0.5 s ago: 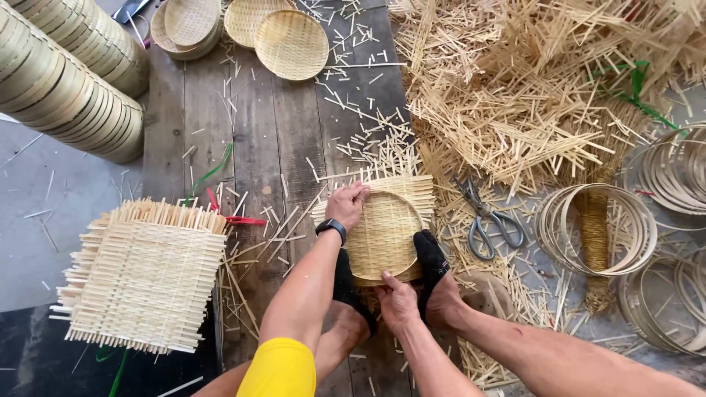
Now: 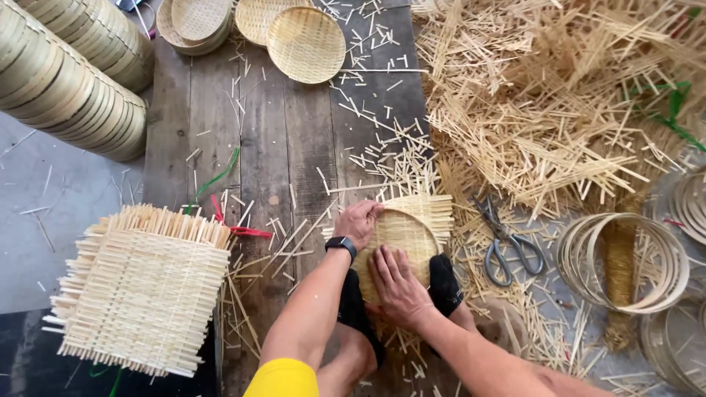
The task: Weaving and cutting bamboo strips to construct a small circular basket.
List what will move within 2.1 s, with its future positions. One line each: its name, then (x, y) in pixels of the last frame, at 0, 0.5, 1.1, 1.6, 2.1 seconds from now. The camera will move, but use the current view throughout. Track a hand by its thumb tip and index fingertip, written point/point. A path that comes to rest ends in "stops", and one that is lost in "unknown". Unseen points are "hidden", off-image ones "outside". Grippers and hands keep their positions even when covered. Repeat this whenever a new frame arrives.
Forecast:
round woven bamboo basket with untrimmed strips: (397, 249) (394, 252) (375, 252) (404, 219) (386, 243)
metal scissors: (503, 240) (503, 240) (503, 240) (503, 240) (473, 232)
left hand: (379, 205)/(378, 205) (370, 206)/(376, 206) (363, 201)/(358, 210) (389, 221)/(380, 208) (405, 239)/(375, 223)
right hand: (365, 303)/(373, 255) (366, 300)/(369, 254) (384, 204)/(385, 207) (589, 243)/(593, 252) (472, 263)/(492, 245)

